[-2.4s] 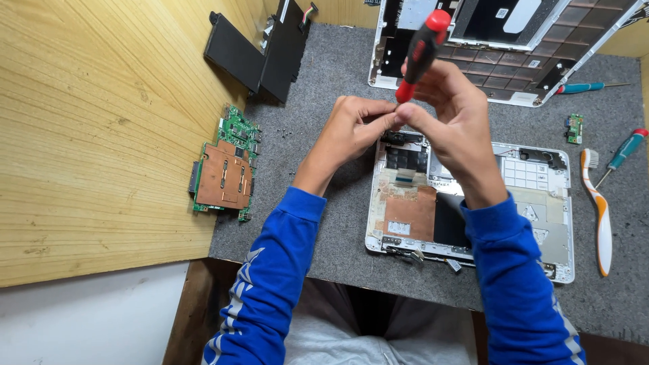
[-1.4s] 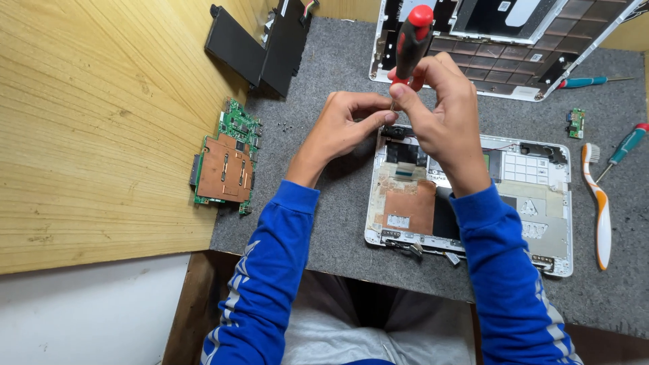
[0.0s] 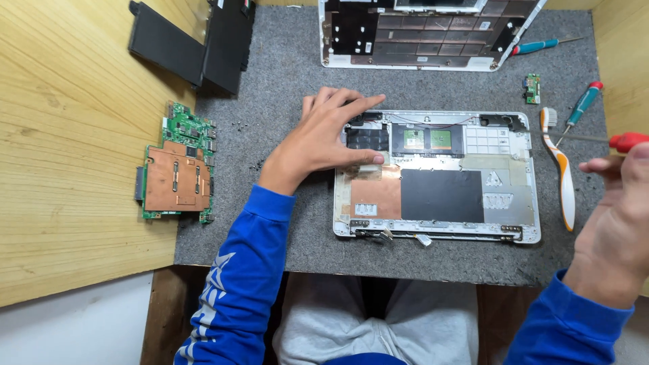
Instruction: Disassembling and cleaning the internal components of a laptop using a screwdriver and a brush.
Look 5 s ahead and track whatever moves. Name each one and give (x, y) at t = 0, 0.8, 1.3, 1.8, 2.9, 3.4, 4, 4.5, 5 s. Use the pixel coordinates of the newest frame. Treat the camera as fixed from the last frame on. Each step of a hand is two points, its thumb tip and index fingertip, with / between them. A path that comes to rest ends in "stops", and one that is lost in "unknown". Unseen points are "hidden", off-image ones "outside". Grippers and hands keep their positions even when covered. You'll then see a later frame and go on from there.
large red and black screwdriver: (624, 143) (596, 195) stops
orange and white toothbrush: (563, 167) (599, 169) (543, 212) (494, 204) (484, 205) (503, 197) (516, 194) (501, 192) (498, 175)
opened white laptop chassis: (436, 176) (446, 174) (444, 173) (459, 174) (458, 170) (454, 171) stops
left hand: (383, 162)/(384, 99) (383, 135)/(391, 108) (388, 127)/(390, 108) (387, 117)/(388, 107) stops
right hand: (636, 148)/(617, 141) (609, 211)/(620, 183) (527, 240)/(536, 222) (493, 235)/(493, 216) (478, 233)/(479, 216) (491, 226)/(499, 209) (510, 224)/(517, 206) (493, 225)/(500, 205) (495, 208)/(498, 184)

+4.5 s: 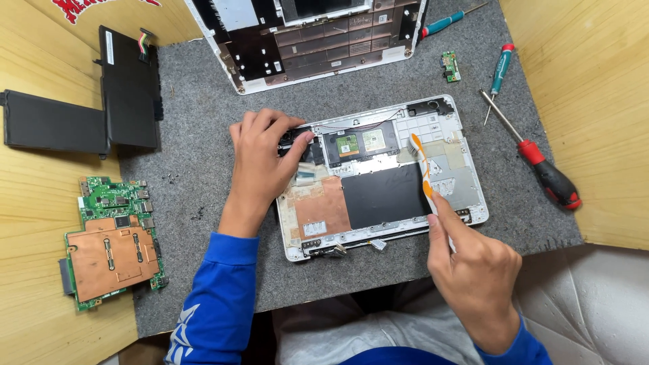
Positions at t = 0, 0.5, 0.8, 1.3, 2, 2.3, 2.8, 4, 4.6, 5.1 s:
orange and white toothbrush: (428, 190) (423, 172) (441, 179) (365, 191) (355, 181) (373, 187) (374, 245) (338, 310) (341, 296) (328, 328)
opened white laptop chassis: (378, 177) (377, 178) (373, 180) (378, 179) (375, 180) (373, 180) (373, 183) (366, 184) stops
left hand: (311, 135)/(304, 125) (311, 135)/(304, 125) (309, 135)/(302, 125) (309, 138)/(306, 135) (308, 143)/(319, 123) (305, 141)/(318, 123) (305, 142)/(317, 126) (295, 137)/(307, 130) stops
right hand: (437, 217)/(439, 196) (436, 198)/(433, 174) (448, 207)/(451, 181) (381, 220)/(373, 192) (375, 200)/(367, 170) (387, 215)/(381, 183) (391, 276)/(382, 245) (366, 324)/(350, 304) (362, 316)/(352, 289) (359, 341)/(342, 322)

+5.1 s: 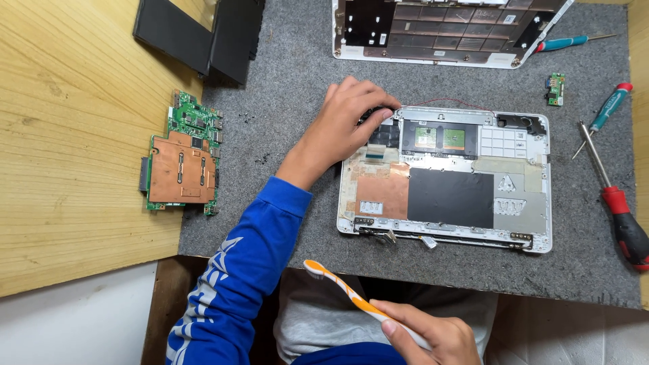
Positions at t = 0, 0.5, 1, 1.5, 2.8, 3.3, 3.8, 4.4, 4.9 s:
orange and white toothbrush: (362, 303) (374, 259) (380, 257) (560, 241) (410, 167) (426, 190) (550, 191) (456, 202) (518, 193)
opened white laptop chassis: (445, 176) (444, 175) (443, 162) (449, 163) (511, 109) (502, 103) (495, 92) (430, 77) (428, 84)
left hand: (389, 112)/(399, 110) (391, 106)/(399, 105) (381, 100)/(393, 97) (389, 101)/(380, 85) (460, 91)/(407, 62) (456, 75)/(402, 51) (442, 51)/(384, 39) (381, 32)/(345, 13) (375, 43)/(346, 24)
right hand: (390, 324)/(377, 302) (391, 285)/(387, 261) (396, 281)/(395, 256) (567, 271)/(573, 258) (441, 176)/(435, 170) (442, 209)/(449, 202) (556, 212)/(565, 209) (474, 220)/(471, 214) (533, 213)/(536, 210)

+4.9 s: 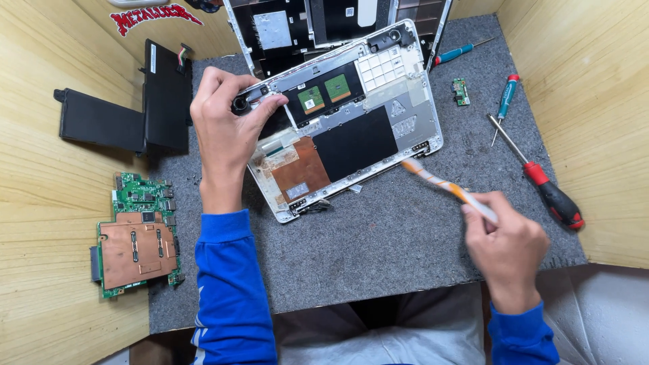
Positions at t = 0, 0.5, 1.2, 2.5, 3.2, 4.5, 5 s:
orange and white toothbrush: (455, 190) (474, 211) (496, 169) (484, 173) stops
opened white laptop chassis: (340, 120) (352, 153) (368, 170) (357, 176) stops
small green circuit board: (460, 92) (460, 92) (460, 92) (463, 89) (436, 127) (434, 132) (440, 139)
left hand: (286, 95)/(257, 85) (303, 120)/(281, 104) (321, 130)/(306, 110) (294, 108)/(290, 117) (416, 132)/(420, 117) (420, 132)/(419, 130) (421, 133)/(426, 125)
right hand: (470, 205)/(472, 202) (481, 234)/(489, 233) (488, 208)/(517, 185) (461, 94)/(470, 91) (427, 141)/(428, 114) (429, 138)/(434, 124) (454, 139)/(448, 121)

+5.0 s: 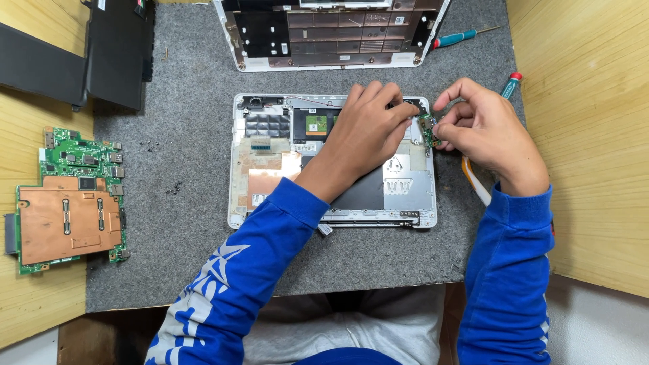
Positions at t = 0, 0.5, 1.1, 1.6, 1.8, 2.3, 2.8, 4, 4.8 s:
small green circuit board: (427, 130) (421, 137) (421, 135) (420, 129) (425, 125) (436, 104) (417, 133) (423, 133) (421, 128)
left hand: (408, 121)/(414, 113) (413, 128)/(413, 118) (411, 130)/(412, 117) (410, 125)/(412, 111) (410, 125)/(414, 108) (409, 126)/(410, 118) (404, 116)/(404, 118) (410, 130)/(413, 115) (411, 134)/(411, 122)
right hand: (443, 131)/(438, 111) (431, 130)/(424, 122) (429, 138)/(425, 125) (429, 126)/(426, 115) (431, 122)/(431, 107) (439, 111)/(438, 94) (423, 160)/(425, 139) (432, 142)/(424, 116) (432, 134)/(425, 105)

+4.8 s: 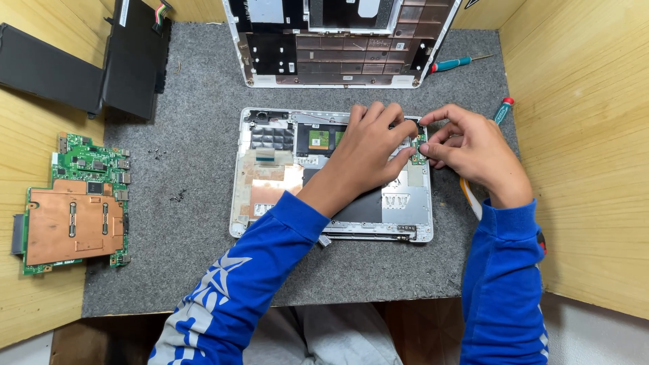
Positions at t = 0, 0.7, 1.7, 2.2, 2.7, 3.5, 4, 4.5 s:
small teal screwdriver with red cap: (457, 63) (457, 63) (450, 67) (621, 220) (570, 200) (648, 204) (529, 224) (528, 187)
left hand: (409, 151)/(409, 139) (412, 152)/(412, 138) (432, 184)/(429, 123) (423, 170)/(416, 123) stops
right hand: (429, 151)/(423, 124) (431, 148)/(426, 122) (472, 75)/(457, 54) (606, 222)/(637, 220) (559, 200)/(579, 200) (640, 216)/outside (516, 223)/(520, 212) (514, 192)/(519, 192)

